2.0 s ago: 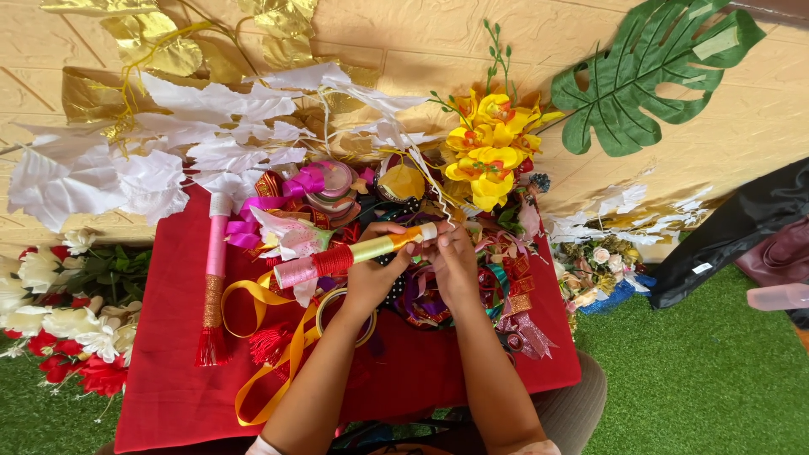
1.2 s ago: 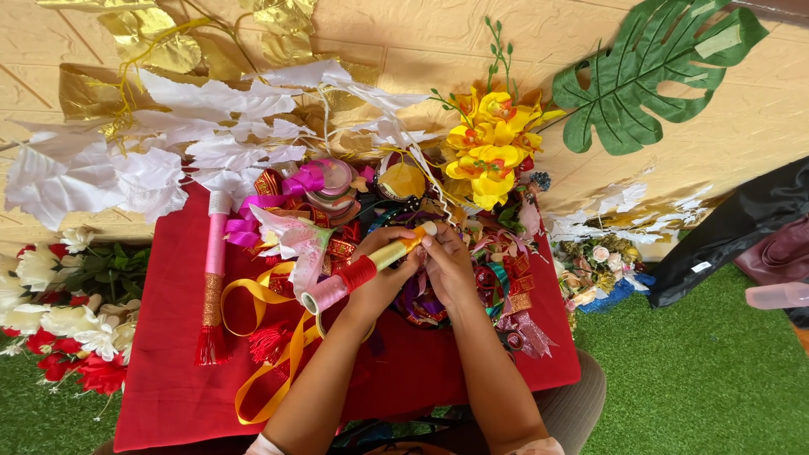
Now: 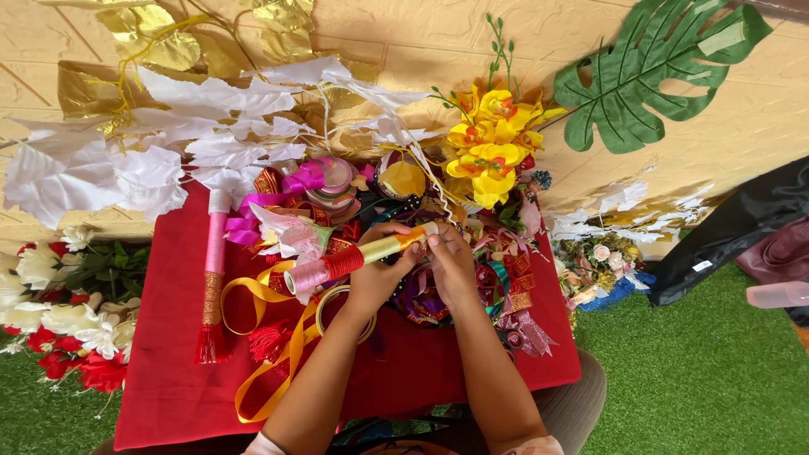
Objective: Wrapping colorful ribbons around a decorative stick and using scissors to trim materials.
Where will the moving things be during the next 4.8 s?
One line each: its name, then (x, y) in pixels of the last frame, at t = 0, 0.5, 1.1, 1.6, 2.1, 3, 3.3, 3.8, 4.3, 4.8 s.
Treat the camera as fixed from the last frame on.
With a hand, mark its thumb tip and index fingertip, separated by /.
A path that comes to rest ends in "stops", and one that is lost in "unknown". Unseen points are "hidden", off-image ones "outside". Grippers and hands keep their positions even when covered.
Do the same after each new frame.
pink, red and yellow ribbon-wrapped stick: (365, 254) (371, 255) (351, 268) (329, 316) (190, 423) (185, 398) (193, 395) (206, 387) (178, 402) (184, 404)
black-handled scissors: (504, 335) (504, 335) (504, 335) (504, 335) (485, 331) (504, 334) (508, 342) (519, 361) (526, 367) (468, 347)
left hand: (417, 245)/(409, 231) (418, 245)/(410, 231) (414, 260)/(404, 246) (398, 289)/(385, 274) (274, 367)/(261, 352) (263, 394)/(262, 386) (268, 392)/(268, 382) (277, 389)/(273, 376) (254, 385)/(257, 370) (256, 381)/(250, 369)
right hand: (431, 237)/(426, 231) (425, 236)/(426, 232) (425, 252)/(423, 253) (404, 284)/(407, 276) (501, 330)/(495, 327) (517, 352)/(516, 319) (524, 367)/(521, 341) (539, 387)/(531, 364) (529, 400)/(517, 372) (452, 384)/(451, 364)

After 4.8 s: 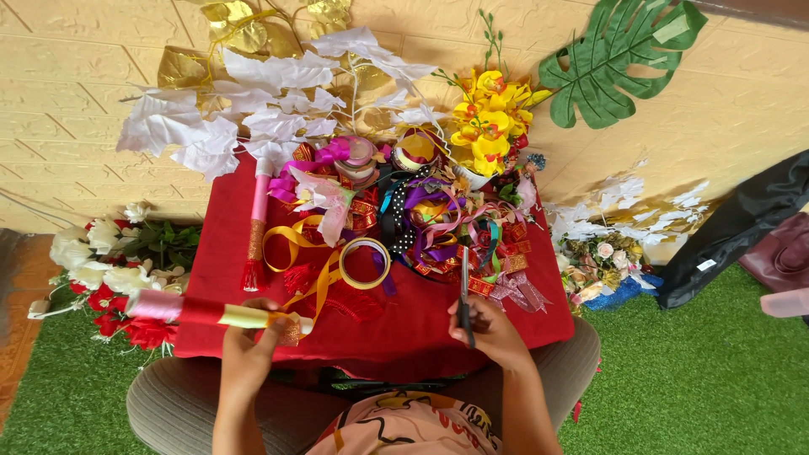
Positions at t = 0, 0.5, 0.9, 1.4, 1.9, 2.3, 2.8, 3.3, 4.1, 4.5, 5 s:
pink, red and yellow ribbon-wrapped stick: (227, 315) (343, 276) (411, 250) (429, 247) (444, 251) stops
black-handled scissors: (464, 298) (449, 280) (475, 273) (462, 278) (477, 277) (475, 275) (478, 271) (475, 274) (459, 270) (453, 271) (438, 272)
roll of yellowish tape: (364, 263) (364, 263) (364, 263) (364, 263) (368, 258) (362, 253) (374, 264) (397, 277) (400, 286) (396, 292) (376, 291)
left hand: (282, 318)/(277, 308) (367, 305)/(365, 297) (429, 269)/(415, 281) (435, 265)/(427, 272) (390, 283)/(373, 267) (367, 277)/(365, 274) (360, 295)/(366, 290) (388, 308)/(395, 301) (390, 310)/(399, 297) (382, 310)/(391, 299) (382, 313)/(388, 305)
right hand: (451, 333)/(450, 315) (431, 310)/(432, 292) (451, 298)/(456, 286) (436, 304)/(441, 288) (446, 302)/(458, 285) (450, 299)/(465, 283) (460, 297)/(474, 280) (433, 295)/(442, 278) (426, 296)/(436, 282) (424, 299)/(431, 282) (410, 297)/(418, 286)

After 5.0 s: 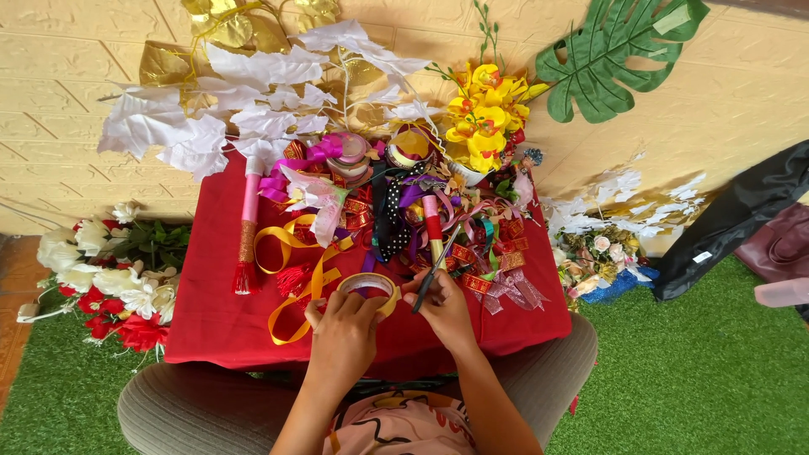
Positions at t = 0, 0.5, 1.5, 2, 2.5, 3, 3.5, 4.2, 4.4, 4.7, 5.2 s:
black-handled scissors: (434, 270) (435, 270) (430, 271) (430, 273) (428, 269) (428, 266) (440, 295) (429, 263) (427, 263) (428, 264) (444, 273)
left hand: (377, 312)/(383, 304) (379, 315)/(390, 308) (374, 309)/(381, 297) (373, 305)/(381, 292) (374, 305)/(385, 294) (377, 300)/(382, 298) (366, 287)/(370, 287) (379, 298)/(383, 287) stops
right hand: (405, 296)/(414, 284) (406, 295)/(415, 284) (404, 294)/(412, 284) (399, 296)/(409, 285) (400, 294)/(410, 281) (401, 289)/(411, 274) (433, 329)/(432, 318) (404, 288)/(410, 280) (405, 290)/(410, 280) (405, 290)/(412, 273) (424, 293)/(431, 273)

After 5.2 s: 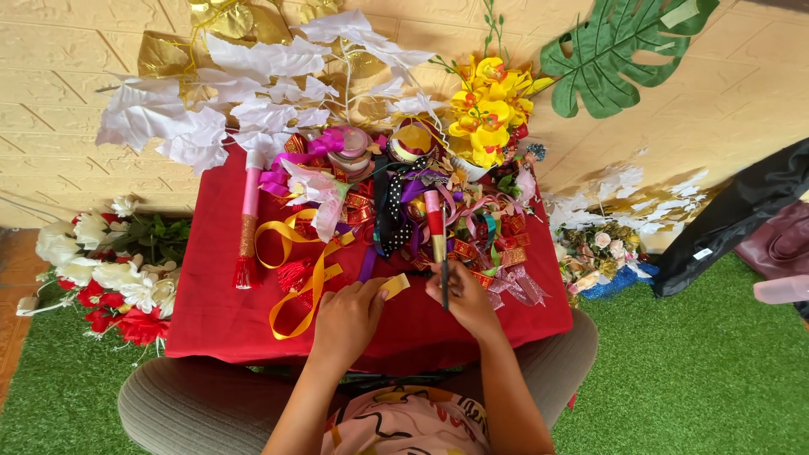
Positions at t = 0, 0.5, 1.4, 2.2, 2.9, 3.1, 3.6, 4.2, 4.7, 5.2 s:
black-handled scissors: (445, 268) (444, 330) (424, 311) (422, 309) (423, 308) (423, 308) (468, 275) (496, 277) (495, 262) hidden
right hand: (424, 288)/(431, 268) (447, 366)/(448, 350) (422, 343)/(423, 331) (420, 340)/(421, 328) (425, 341)/(423, 332) (426, 342)/(425, 332) (452, 303)/(463, 288) (507, 294)/(504, 269) (508, 273)/(514, 253) (474, 242)/(474, 238)

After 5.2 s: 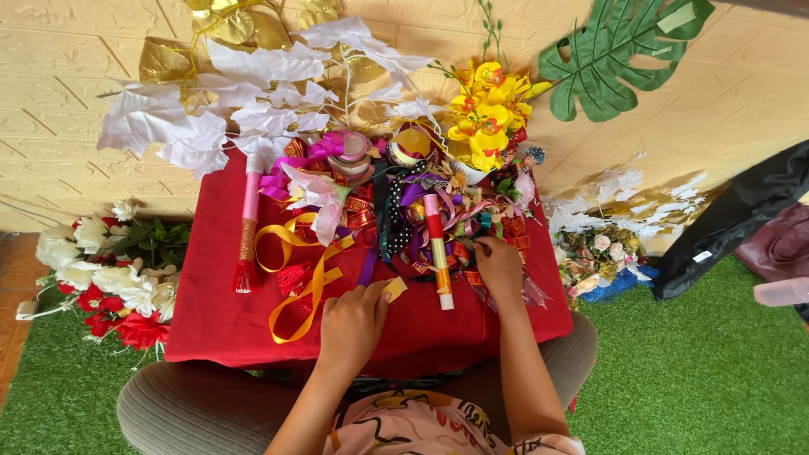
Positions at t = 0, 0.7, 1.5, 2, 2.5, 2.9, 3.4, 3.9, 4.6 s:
black-handled scissors: hidden hidden (495, 266) (495, 266) (495, 266) (497, 266) (506, 269) (524, 267) (405, 258)
right hand: (475, 245)/(474, 241) (476, 241)/(474, 240) (497, 175)/(496, 177) (493, 174)/(494, 179) (515, 225)/(517, 223) (514, 286)/(515, 270) (527, 289)/(524, 272) (529, 301)/(534, 276) (402, 289)/(405, 269)

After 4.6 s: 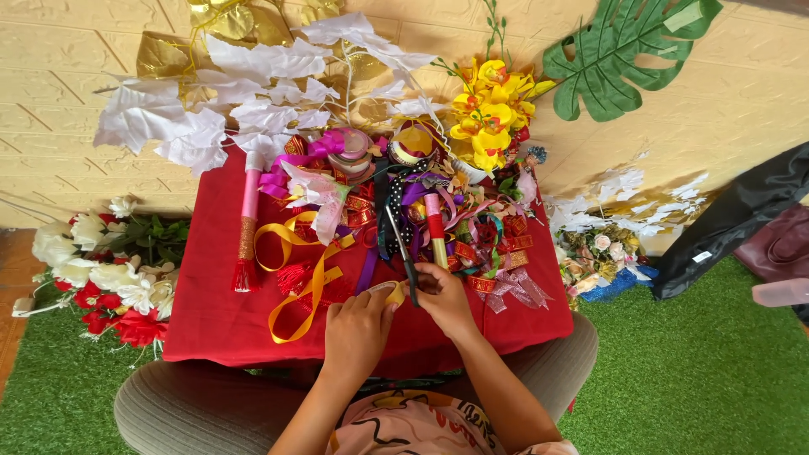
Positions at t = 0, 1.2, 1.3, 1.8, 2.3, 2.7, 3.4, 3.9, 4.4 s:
black-handled scissors: (406, 259) (421, 258) (422, 256) (435, 274) (449, 327) (435, 320) (431, 315) stops
right hand: (402, 290)/(406, 269) (409, 285)/(410, 268) (409, 283)/(411, 267) (431, 307)/(435, 286) (450, 363)/(452, 338) (440, 354)/(438, 331) (432, 341)/(427, 323) stops

